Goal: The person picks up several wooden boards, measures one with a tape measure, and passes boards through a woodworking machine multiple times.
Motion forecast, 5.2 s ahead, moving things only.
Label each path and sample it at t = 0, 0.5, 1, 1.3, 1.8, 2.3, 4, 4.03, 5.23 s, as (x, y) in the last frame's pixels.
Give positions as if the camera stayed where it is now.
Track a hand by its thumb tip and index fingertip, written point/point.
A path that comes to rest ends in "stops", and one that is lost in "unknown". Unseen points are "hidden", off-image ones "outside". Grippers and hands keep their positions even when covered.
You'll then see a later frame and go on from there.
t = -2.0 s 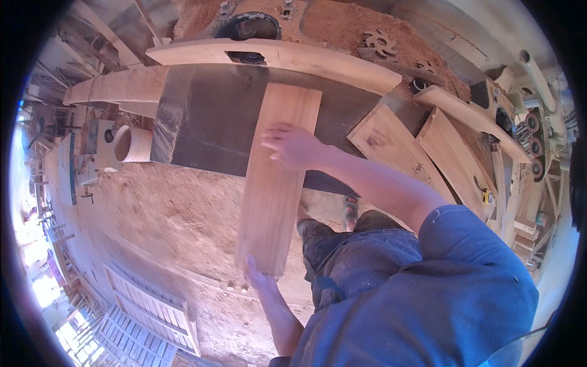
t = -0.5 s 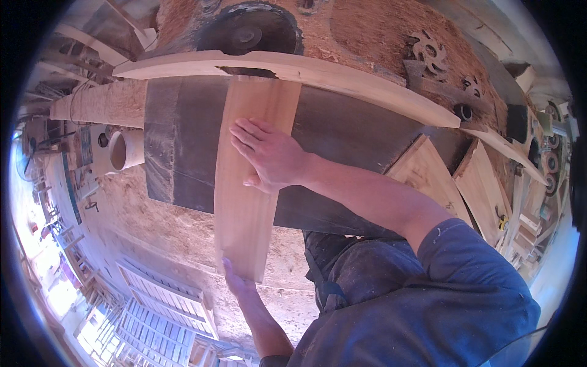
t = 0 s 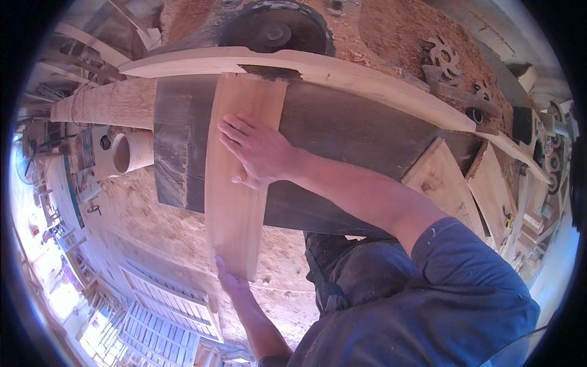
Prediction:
plain wooden board: (238, 174) (214, 193) (287, 252) (353, 256) (386, 245) (379, 242) (407, 223) (408, 222) (407, 239)
wooden board with handwritten characters: (445, 186) (445, 186) (445, 186) (445, 186) (437, 197) (439, 206) (456, 195) (457, 194) (464, 211)
left hand: (213, 257)/(221, 252) (203, 259)/(210, 252) (301, 306)/(296, 292) (346, 291)/(346, 278) (359, 248)/(360, 232) (348, 250)/(347, 228) (387, 220)/(382, 205) (388, 219)/(383, 205) (388, 252)/(380, 236)
right hand: (236, 175)/(225, 133) (215, 173)/(203, 148) (304, 266)/(298, 245) (370, 256)/(361, 243) (461, 237)/(464, 234) (469, 249)/(469, 240) (493, 235)/(491, 231) (492, 235)/(490, 231) (490, 242)/(488, 239)

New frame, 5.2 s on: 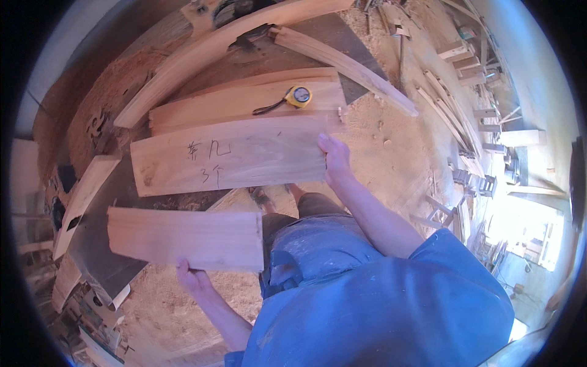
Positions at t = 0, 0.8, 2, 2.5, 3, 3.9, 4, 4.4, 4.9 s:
plain wooden board: (183, 239) (352, 100) (349, 55) (349, 55) (349, 55) (349, 55) hidden hidden hidden
wooden board with handwritten characters: (229, 158) (230, 155) (217, 174) (184, 217) (189, 215) (182, 221) stops
plain wooden board: (248, 103) (248, 103) (248, 103) (233, 120) (235, 117) (305, 75) (341, 71) (354, 76) (348, 79)
yellow tape measure: (299, 96) (299, 96) (318, 77) (331, 73) stops
narrow wooden rail with tenons: (347, 66) (347, 66) (347, 66) (347, 66) (347, 66) (347, 66) (347, 66) (347, 66) (310, 52)
left hand: (182, 258)/(177, 249) (286, 165)/(282, 164) (234, 196)/(232, 191) (198, 234)/(196, 228) (204, 231)/(200, 224) (239, 160)/(215, 146) (259, 144)/(242, 118) (271, 117)/(268, 88) (302, 64)/(307, 45)
right hand: (318, 137)/(313, 138) (397, 125)/(398, 136) (325, 85)/(312, 72) (285, 102)/(275, 83) (271, 117)/(255, 83) (347, 88)/(359, 88) (377, 79)/(383, 80) (381, 73)/(385, 76) (372, 78)/(368, 77)

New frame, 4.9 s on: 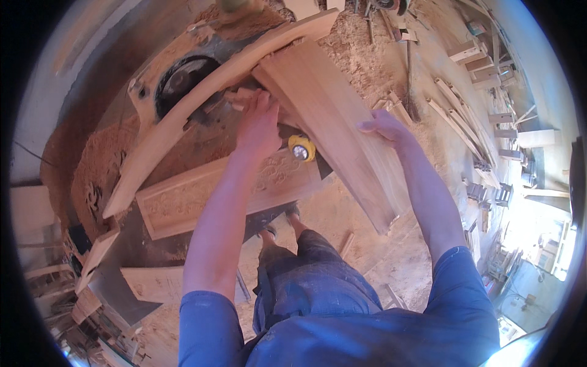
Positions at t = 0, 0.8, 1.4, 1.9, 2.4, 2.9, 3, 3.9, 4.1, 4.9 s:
plain wooden board: (335, 128) (405, 146) (339, 146) stops
narrow wooden rail with tenons: (280, 112) (292, 104) (187, 221) (198, 289) (196, 263) (179, 282) (178, 283) (190, 282) (192, 278) (194, 269)
left hand: (271, 130)/(274, 104) (212, 146)/(209, 112) (185, 303)/(158, 295) (164, 300)/(146, 298) (152, 293)/(137, 294) (148, 293)/(143, 289) (144, 293)/(142, 288) (139, 288)/(142, 286) (138, 286)/(141, 284) (132, 284)/(133, 280)
right hand: (360, 129)/(358, 124) (427, 166)/(426, 157) (318, 124)/(315, 102) (301, 249)/(300, 237) (273, 269)/(274, 261) (273, 249)/(274, 243) (270, 248)/(271, 241) (269, 264)/(270, 253) (264, 266)/(268, 254) (260, 266)/(264, 251)

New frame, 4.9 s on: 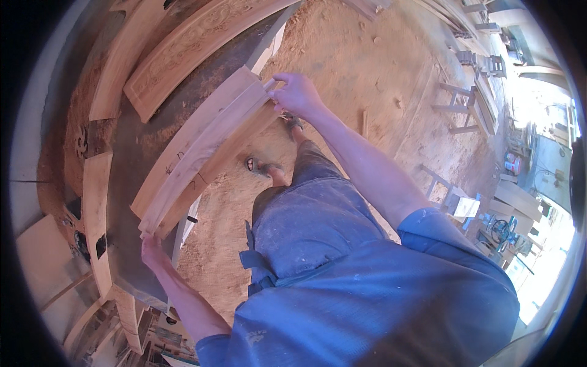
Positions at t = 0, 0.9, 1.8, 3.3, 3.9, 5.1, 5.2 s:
wooden board with handwritten characters: (194, 154) (194, 154) (194, 154) (194, 154) (194, 154) (184, 243) (184, 243)
narrow wooden rail with tenons: (202, 151) (199, 156) (190, 165) (180, 177) (186, 51) (137, 80) (137, 80)
left hand: (145, 233)/(147, 230) (149, 230)/(150, 229) (152, 225)/(153, 226) (153, 222)/(153, 220) (202, 209)/(202, 205) (210, 258)/(209, 253) (210, 257)/(209, 252)
right hand: (274, 94)/(274, 82) (276, 92)/(283, 78) (277, 84)/(284, 74) (232, 141)/(208, 127) (246, 32)/(230, 15) (124, 71)/(109, 77) (107, 94)/(95, 99)

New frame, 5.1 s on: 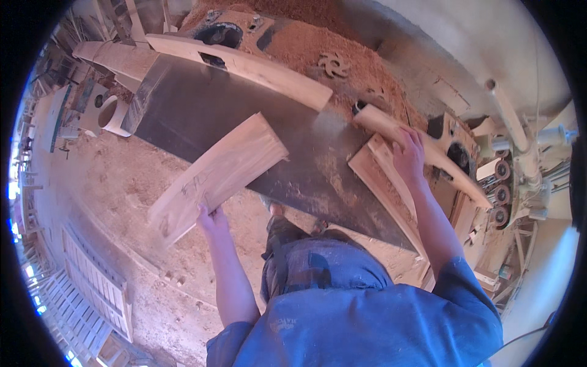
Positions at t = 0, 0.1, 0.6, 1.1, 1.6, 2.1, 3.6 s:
wooden board with handwritten characters: (216, 176) (215, 175) (219, 178) (228, 177) stops
hatchet with wooden handle: (360, 97) (360, 97) (359, 95) (316, 30) (282, 44) (280, 105) (307, 75)
left hand: (200, 203)/(201, 198) (200, 203)/(202, 197) (203, 206)/(206, 201) (215, 207)/(217, 201) stops
right hand: (398, 145)/(398, 129) (382, 121)/(381, 105) (362, 100)/(360, 92) (323, 45)/(327, 38) (301, 42)/(298, 37) (292, 118)/(289, 102) (307, 85)/(297, 82)

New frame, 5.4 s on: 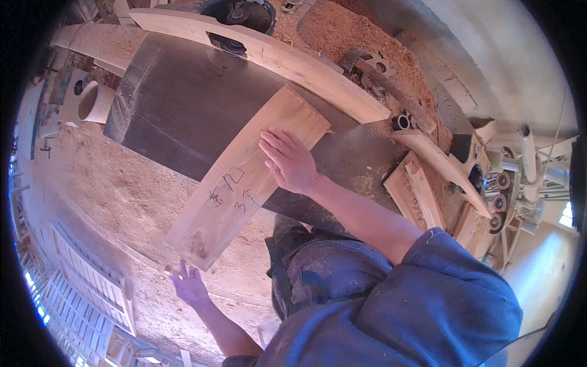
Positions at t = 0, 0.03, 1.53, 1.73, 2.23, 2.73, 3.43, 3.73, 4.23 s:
wooden board with handwritten characters: (246, 172) (245, 173) (185, 138) (178, 133) (154, 137) (185, 213) (244, 175) (248, 167) (235, 161)
left hand: (174, 275)/(177, 266) (173, 270)/(176, 261) (147, 220)/(154, 215) (139, 217)/(146, 212) (125, 217)/(134, 209) (192, 288)/(189, 283) (204, 251)/(209, 244) (203, 245)/(208, 240) (190, 243)/(198, 237)
right hand: (270, 162)/(265, 143) (268, 160)/(263, 141) (190, 118)/(191, 87) (180, 114)/(182, 84) (164, 117)/(162, 91) (213, 221)/(206, 201) (242, 153)/(238, 133) (233, 137)/(231, 116) (229, 152)/(231, 119)

